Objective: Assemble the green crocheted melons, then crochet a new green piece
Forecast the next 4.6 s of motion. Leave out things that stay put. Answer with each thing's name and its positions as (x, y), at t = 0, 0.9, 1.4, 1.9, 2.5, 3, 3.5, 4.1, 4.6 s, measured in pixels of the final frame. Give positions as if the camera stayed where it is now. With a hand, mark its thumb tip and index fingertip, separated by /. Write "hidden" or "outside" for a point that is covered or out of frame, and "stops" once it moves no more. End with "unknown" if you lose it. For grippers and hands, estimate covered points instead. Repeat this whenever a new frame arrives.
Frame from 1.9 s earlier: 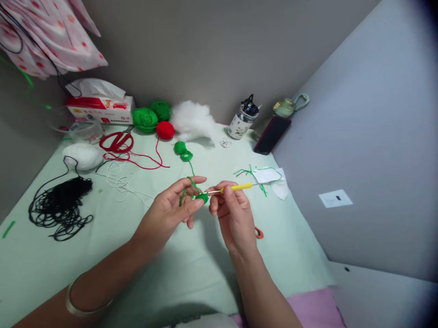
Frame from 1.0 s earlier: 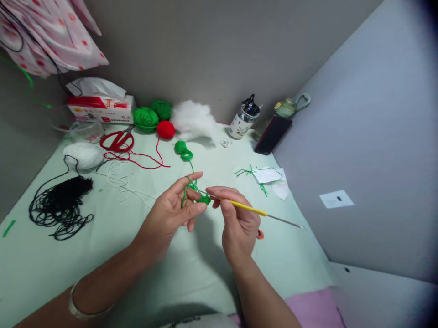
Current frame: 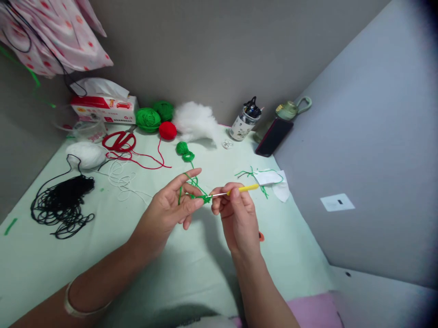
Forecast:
yellow-handled crochet hook: (243, 190) (254, 208) (251, 201) (249, 199) (243, 202) (242, 200) (248, 200) (245, 200) (251, 197)
left hand: (207, 198)/(201, 171) (207, 197)/(203, 176) (200, 194)/(197, 171) (211, 205)/(205, 173) (209, 206)/(210, 181) (210, 204)/(202, 171) (208, 198)/(204, 174) (209, 201)/(210, 183) (206, 200)/(209, 185)
right hand: (234, 186)/(224, 192) (230, 202)/(220, 199) (233, 196)/(223, 197) (233, 196)/(225, 198) (222, 199)/(216, 199) (223, 200)/(213, 199) (226, 199)/(215, 198) (223, 196)/(216, 195) (233, 195)/(222, 200)

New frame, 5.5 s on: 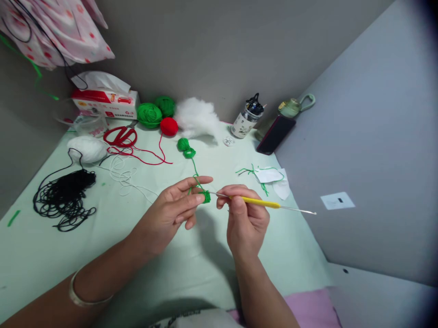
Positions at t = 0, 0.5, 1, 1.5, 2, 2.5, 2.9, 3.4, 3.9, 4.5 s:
yellow-handled crochet hook: (256, 201) (249, 198) (253, 191) (257, 206) (250, 220) (258, 202) (225, 237) (248, 202) (251, 193) (254, 198)
right hand: (236, 194)/(227, 194) (228, 193)/(219, 193) (239, 188)/(228, 193) (232, 198)/(220, 199) (222, 206)/(212, 202) (234, 196)/(226, 195) (208, 209)/(200, 201) (226, 196)/(219, 194) (236, 188)/(227, 190) (233, 192)/(228, 191)

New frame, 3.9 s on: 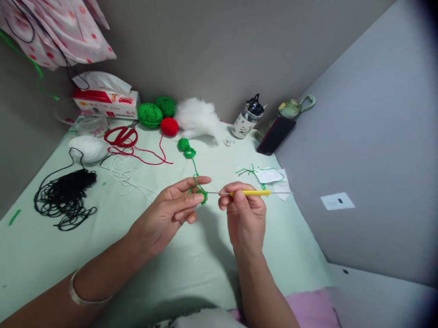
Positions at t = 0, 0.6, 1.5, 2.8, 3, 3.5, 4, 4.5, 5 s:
yellow-handled crochet hook: (251, 193) (255, 199) (246, 196) (260, 206) (247, 202) (251, 196) (255, 191) (253, 212) (222, 232)
left hand: (209, 195)/(212, 182) (212, 195)/(213, 179) (216, 202)/(217, 181) (209, 193)/(212, 179) (213, 195)/(215, 179) (210, 194)/(212, 180) (210, 196)/(213, 184) (210, 192)/(214, 181) (211, 192)/(215, 181)
right hand: (237, 188)/(228, 190) (234, 193)/(229, 191) (227, 194)/(219, 193) (232, 199)/(222, 194) (225, 195)/(217, 194) (231, 191)/(223, 191) (239, 189)/(227, 193) (226, 201)/(218, 194) (212, 205)/(202, 198)

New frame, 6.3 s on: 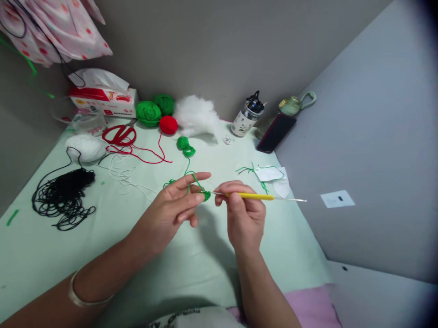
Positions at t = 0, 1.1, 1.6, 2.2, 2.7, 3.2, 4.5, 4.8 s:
yellow-handled crochet hook: (252, 196) (253, 195) (252, 210) (251, 191) (230, 227) (248, 189) (252, 202) (245, 195)
right hand: (232, 192)/(222, 192) (232, 193)/(220, 193) (226, 200)/(216, 194) (236, 189)/(226, 191) (214, 203)/(205, 196) (231, 187)/(222, 188) (227, 195)/(219, 190) (225, 190)/(217, 189)

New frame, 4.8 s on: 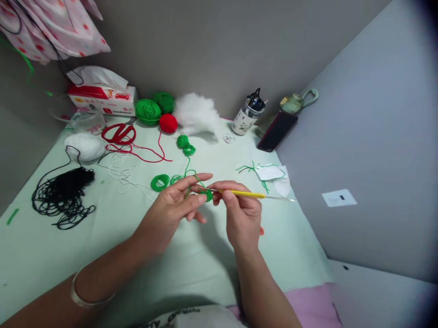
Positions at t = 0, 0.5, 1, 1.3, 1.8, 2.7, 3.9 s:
yellow-handled crochet hook: (244, 193) (250, 211) (247, 193) (220, 232) (246, 190) (252, 193) (249, 196)
right hand: (225, 189)/(216, 187) (223, 202)/(212, 196) (230, 189)/(219, 189) (210, 203)/(202, 196) (227, 186)/(217, 187) (230, 190)/(222, 190) (231, 192)/(218, 192)

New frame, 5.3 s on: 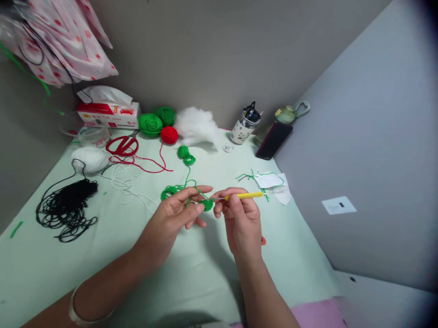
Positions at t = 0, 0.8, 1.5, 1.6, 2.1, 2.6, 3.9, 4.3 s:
yellow-handled crochet hook: (245, 196) (253, 213) (239, 197) (239, 201) (245, 196) (246, 195) (235, 223) (239, 202)
right hand: (231, 193)/(220, 197) (227, 205)/(218, 202) (228, 195)/(217, 198) (222, 197)/(213, 197) (230, 195)/(220, 197) (233, 192)/(221, 198) (212, 210)/(203, 202) (224, 198)/(216, 197)

